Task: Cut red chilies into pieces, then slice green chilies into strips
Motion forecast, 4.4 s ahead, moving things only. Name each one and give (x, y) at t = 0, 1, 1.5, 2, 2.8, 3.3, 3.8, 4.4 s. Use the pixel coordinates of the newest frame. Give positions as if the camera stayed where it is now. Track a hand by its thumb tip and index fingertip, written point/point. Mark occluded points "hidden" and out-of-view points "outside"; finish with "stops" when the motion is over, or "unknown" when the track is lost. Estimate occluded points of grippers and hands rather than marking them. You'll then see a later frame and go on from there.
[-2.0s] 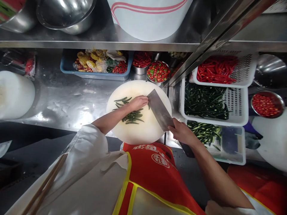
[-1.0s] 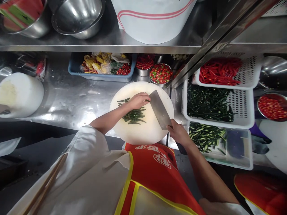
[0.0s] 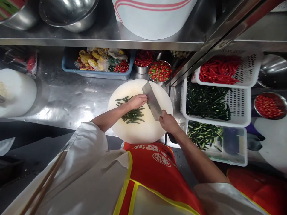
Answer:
steel cleaver: (153, 102) (162, 110) (155, 101) (160, 108) (159, 109) (157, 108) (159, 110) (159, 111)
green chili: hidden hidden hidden hidden hidden hidden (135, 112) (143, 104)
left hand: (147, 101)/(146, 103) (148, 102)/(147, 104) (147, 102)/(147, 104) (144, 105)/(144, 108) (147, 104)/(146, 107) (136, 105)/(136, 106) (134, 113)/(134, 113) (147, 99)/(144, 100)
right hand: (162, 117)/(162, 115) (171, 124)/(171, 125) (164, 117)/(164, 117) (167, 124)/(167, 124) (168, 123)/(168, 122) (166, 123)/(167, 124) stops

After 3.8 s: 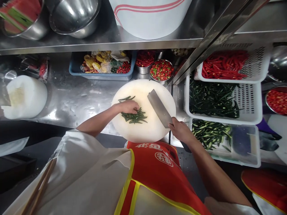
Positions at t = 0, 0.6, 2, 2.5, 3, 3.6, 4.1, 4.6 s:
steel cleaver: (161, 109) (161, 110) (154, 98) (158, 107) (159, 108) (162, 113) (159, 102) (160, 110)
green chili: (137, 112) (145, 104) (149, 102) hidden hidden hidden hidden hidden
green chili: hidden hidden hidden (143, 108) (151, 108) (150, 109) (148, 106) (147, 104)
left hand: (136, 113)/(136, 112) (148, 98)/(146, 100) (149, 105)/(147, 102) (139, 108)/(139, 110) (149, 106)/(149, 109) (149, 106)/(149, 108) (143, 101)/(143, 103) (145, 102)/(146, 105)
right hand: (170, 124)/(170, 124) (170, 124)/(170, 124) (160, 113)/(161, 111) (167, 122)/(168, 121) (169, 122)/(169, 121) (171, 126)/(172, 126) (165, 119)/(166, 118) (169, 124)/(170, 125)

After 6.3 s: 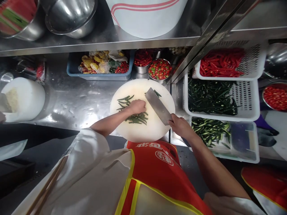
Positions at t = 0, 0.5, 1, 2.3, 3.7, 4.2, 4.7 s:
steel cleaver: (159, 107) (160, 107) (159, 107) (155, 101) (160, 102) (162, 105) (162, 109)
green chili: (144, 113) (149, 109) (146, 106) (149, 104) hidden hidden hidden
green chili: hidden hidden hidden hidden (150, 111) (150, 105) (150, 105)
left hand: (144, 108)/(143, 108) (145, 110)/(144, 110) (146, 109)/(145, 104) (148, 99)/(148, 101) (147, 112)/(148, 113) (149, 105)/(149, 105) (149, 104)/(149, 106)
right hand: (169, 121)/(170, 121) (169, 121)/(170, 121) (169, 121)/(170, 121) (164, 114)/(166, 112) (171, 116)/(170, 115) (172, 120)/(173, 119) (173, 122)/(174, 121)

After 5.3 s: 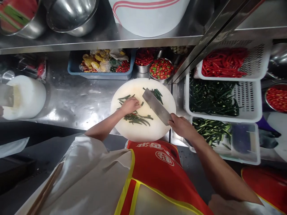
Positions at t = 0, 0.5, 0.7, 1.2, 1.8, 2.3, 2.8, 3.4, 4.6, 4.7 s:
steel cleaver: (158, 107) (161, 106) (161, 106) (161, 108) (154, 101) (161, 108) (157, 99) (160, 103) (158, 111) (158, 113)
green chili: (141, 104) (148, 103) (146, 103) (149, 105) (148, 106) (149, 107) (149, 106) hidden hidden hidden
green chili: hidden hidden hidden hidden hidden hidden (140, 107) (148, 107) hidden hidden
left hand: (140, 105)/(139, 105) (147, 105)/(147, 107) (144, 106)/(143, 108) (150, 107)/(148, 104) (146, 104)/(147, 103) (146, 103)/(146, 105) (139, 103)/(140, 104) (146, 107)/(147, 106) (136, 105)/(139, 108) (136, 106)/(138, 108)
right hand: (169, 120)/(170, 120) (171, 119)/(172, 119) (171, 120)/(172, 119) (174, 120)/(176, 120) (164, 113)/(165, 112) (174, 119)/(176, 118) (168, 113)/(169, 113) (173, 117)/(174, 117) (172, 124)/(173, 123) (171, 125)/(172, 124)

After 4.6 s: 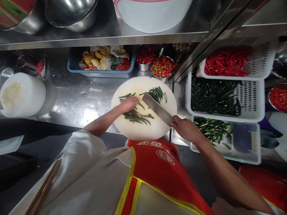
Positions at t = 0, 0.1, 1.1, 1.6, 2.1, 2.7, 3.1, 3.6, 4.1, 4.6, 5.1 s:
steel cleaver: (159, 110) (159, 112) (157, 105) (157, 107) (161, 106) (161, 108) (157, 98) (161, 106) (160, 106) (160, 106) (163, 109)
green chili: (141, 106) (140, 106) (150, 106) (147, 106) hidden hidden hidden hidden hidden hidden hidden
green chili: hidden hidden hidden (132, 95) (140, 100) (149, 105) (148, 103) hidden hidden hidden hidden
green chili: hidden hidden hidden hidden hidden hidden hidden (133, 96) (141, 99) (143, 103) (152, 107)
left hand: (137, 104)/(139, 107) (137, 105)/(139, 107) (148, 104)/(149, 106) (135, 99)/(137, 99) unknown
right hand: (173, 123)/(174, 122) (172, 124)/(173, 124) (168, 117)/(170, 116) (170, 120)/(171, 119) (173, 119)/(174, 118) (174, 119)/(176, 118) (168, 112)/(169, 112) (172, 119)/(174, 118) (172, 119)/(174, 118) (172, 118)/(173, 118) (176, 122)/(177, 121)

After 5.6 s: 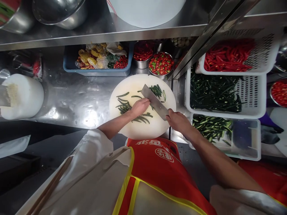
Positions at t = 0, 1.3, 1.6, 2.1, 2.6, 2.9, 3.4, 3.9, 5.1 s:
steel cleaver: (156, 103) (151, 100) (153, 107) (159, 103) (157, 108) (147, 99) (154, 111) (157, 108) (151, 101)
green chili: hidden hidden (145, 116) (143, 103) (145, 105) (144, 105) hidden hidden hidden
green chili: hidden hidden hidden hidden hidden hidden (128, 101) (143, 105) (147, 108)
left hand: (149, 104)/(150, 105) (147, 104)/(147, 106) (146, 115)/(146, 116) (141, 102)/(143, 103) (144, 104)/(145, 105) (144, 104)/(145, 106) (128, 104)/(131, 103) (140, 105)/(141, 107) (146, 106)/(146, 108)
right hand: (168, 116)/(170, 115) (162, 112)/(164, 111) (167, 116)/(169, 115) (172, 117)/(173, 116) (169, 120)/(171, 121) (158, 113)/(160, 112) (166, 123)/(168, 123) (167, 121)/(169, 121) (160, 114)/(162, 114)

